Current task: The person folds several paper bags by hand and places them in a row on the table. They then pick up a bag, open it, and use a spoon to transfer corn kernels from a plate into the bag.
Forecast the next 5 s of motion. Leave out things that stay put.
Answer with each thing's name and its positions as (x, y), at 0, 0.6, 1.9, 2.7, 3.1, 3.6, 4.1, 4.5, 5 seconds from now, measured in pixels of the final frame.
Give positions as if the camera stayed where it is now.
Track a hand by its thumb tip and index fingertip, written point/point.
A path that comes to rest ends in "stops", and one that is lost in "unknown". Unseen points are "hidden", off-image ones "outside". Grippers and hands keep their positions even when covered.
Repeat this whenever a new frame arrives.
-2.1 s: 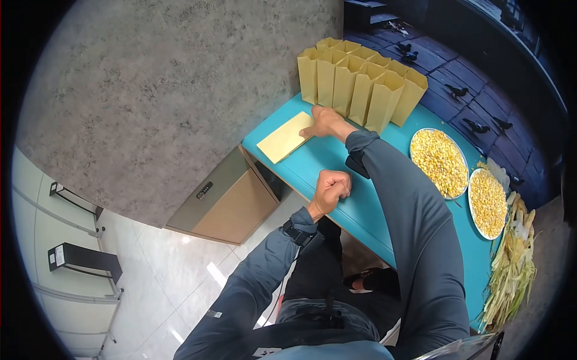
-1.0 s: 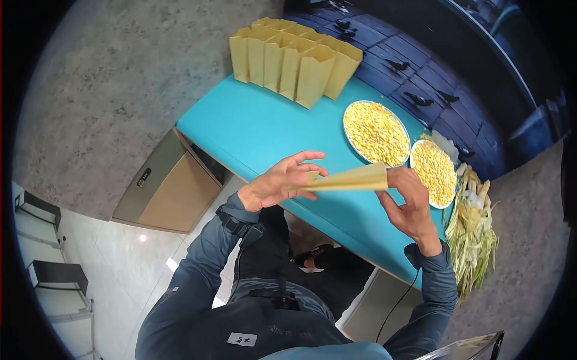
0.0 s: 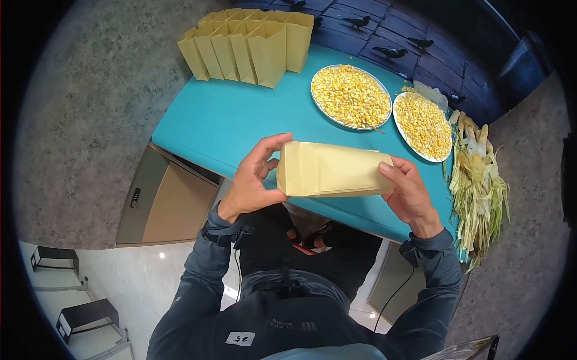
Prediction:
brown paper bag: (335, 169) (328, 177) (340, 181) (332, 170) (340, 165) (332, 179) (329, 172) (330, 171) (323, 177)
left hand: (293, 191)/(290, 136) (273, 149)/(304, 154) (256, 153)/(300, 147) (288, 184)/(291, 139) (277, 169)/(291, 134) (291, 209)/(293, 140) (289, 204)/(280, 138) (266, 159)/(298, 150) (286, 197)/(288, 154)
right hand: (383, 164)/(367, 158) (355, 213)/(357, 195) (361, 221)/(351, 197) (362, 172)/(348, 166) (362, 196)/(355, 178) (357, 211)/(347, 191) (366, 194)/(354, 172) (362, 198)/(356, 175) (367, 189)/(359, 183)

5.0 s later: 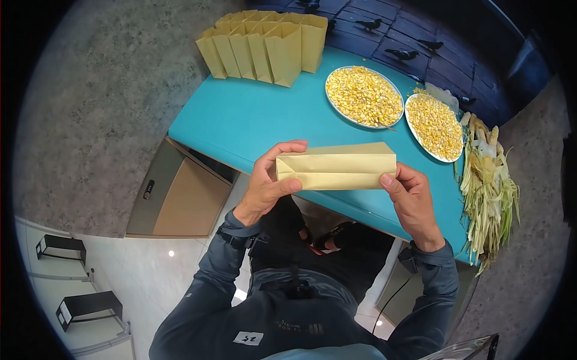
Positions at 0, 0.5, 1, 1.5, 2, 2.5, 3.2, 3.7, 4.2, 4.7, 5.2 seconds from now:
brown paper bag: (336, 167) (336, 196) (353, 219) (340, 210) (314, 145) (303, 88) (310, 112) (323, 110) (319, 104) (311, 97) (308, 99)
left hand: (300, 184)/(303, 146) (307, 237)/(296, 167) (315, 240)/(301, 167) (328, 219)/(315, 172) (314, 187)/(294, 128) (300, 123)/(277, 78) (309, 141)/(285, 86) (316, 142)/(301, 81) (302, 140)/(299, 86) (302, 131)/(293, 80) (298, 132)/(291, 82)
right hand: (379, 180)/(370, 174) (375, 220)/(372, 197) (378, 233)/(381, 213) (341, 240)/(349, 224) (339, 180)/(337, 169) (334, 103)/(327, 74) (321, 144)/(326, 128) (327, 130)/(337, 126) (356, 87)/(357, 86) (392, 125)/(400, 130) (402, 114)/(401, 117)

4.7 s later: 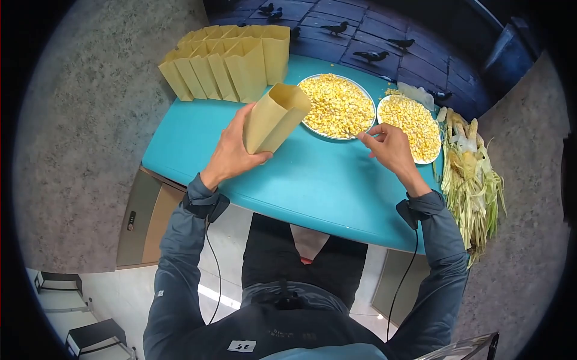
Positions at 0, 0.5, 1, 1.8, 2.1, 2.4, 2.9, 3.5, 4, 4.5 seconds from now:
brown paper bag: (275, 119) (271, 121) (265, 121) (272, 120) (283, 123) (294, 120) (292, 119) (285, 119) (289, 120) (299, 121)
small metal spoon: (354, 136) (362, 133) (370, 113) (364, 113) (367, 111) (364, 94) (367, 87) (369, 106) (366, 108) (368, 97)
left hand: (269, 155)/(255, 102) (265, 156)/(253, 105) (263, 156)/(249, 105) (266, 157)/(254, 105) (276, 156)/(268, 103) (284, 154)/(278, 103) (286, 153)/(274, 106) (282, 153)/(267, 106) (285, 153)/(270, 106) (294, 153)/(282, 107)
right hand: (363, 136)/(371, 140) (373, 123)/(372, 126) (386, 103)/(385, 105) (380, 110)/(378, 110) (386, 109)/(384, 108) (386, 92)/(384, 91) (378, 92)/(379, 87) (382, 103)/(382, 102) (380, 106)/(378, 106) (386, 97)/(384, 96)

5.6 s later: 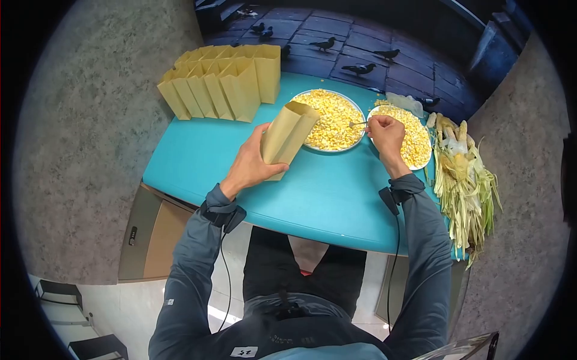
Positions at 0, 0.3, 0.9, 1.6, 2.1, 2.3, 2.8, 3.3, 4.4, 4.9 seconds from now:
brown paper bag: (288, 136) (288, 137) (290, 137) (297, 129) (303, 128) (301, 129) stops
small metal spoon: (359, 123) (354, 122) (350, 121) (351, 116) (332, 108) (350, 100) (351, 112) (351, 114) (353, 100) (361, 122)
left hand: (287, 168)/(272, 123) (286, 169)/(271, 125) (288, 168)/(273, 124) (290, 159)/(282, 118) (296, 158)/(287, 116) (295, 158)/(283, 118) (292, 164)/(278, 121) (287, 168)/(276, 122) (291, 165)/(280, 122) (291, 163)/(277, 123)
right hand: (371, 119)/(370, 119) (365, 119)/(365, 120) (362, 120)/(361, 120) (368, 115)/(367, 115) (341, 110)/(341, 104) (360, 102)/(361, 98) (363, 110)/(363, 110) (363, 111)/(363, 111) (366, 99)/(364, 98) (371, 116)/(372, 113)

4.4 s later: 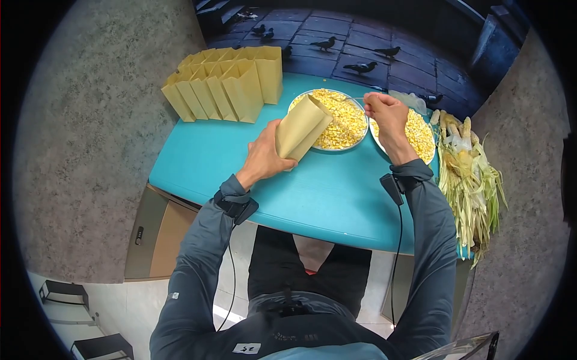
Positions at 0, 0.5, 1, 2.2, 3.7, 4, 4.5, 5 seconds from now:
small metal spoon: (353, 98) (362, 120) (352, 122) (328, 105) (351, 100) (331, 100) (353, 121) (352, 121)
right hand: (366, 97)/(365, 96) (372, 114)/(373, 111) (361, 118)/(360, 119) (346, 105)/(347, 100) (366, 99)/(364, 100) (344, 106)/(345, 100) (360, 120)/(361, 120) (361, 120)/(359, 120)

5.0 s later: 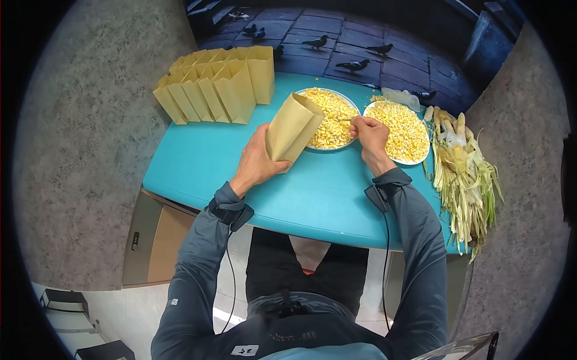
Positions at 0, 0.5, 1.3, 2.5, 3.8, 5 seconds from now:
small metal spoon: (345, 120) (345, 107) (351, 114) (352, 121) (323, 102) (341, 120)
right hand: (354, 119)/(352, 119) (361, 107)/(360, 107) (362, 110)/(364, 108) (361, 118)/(365, 118) (338, 99)/(343, 96) (349, 119)/(353, 119)

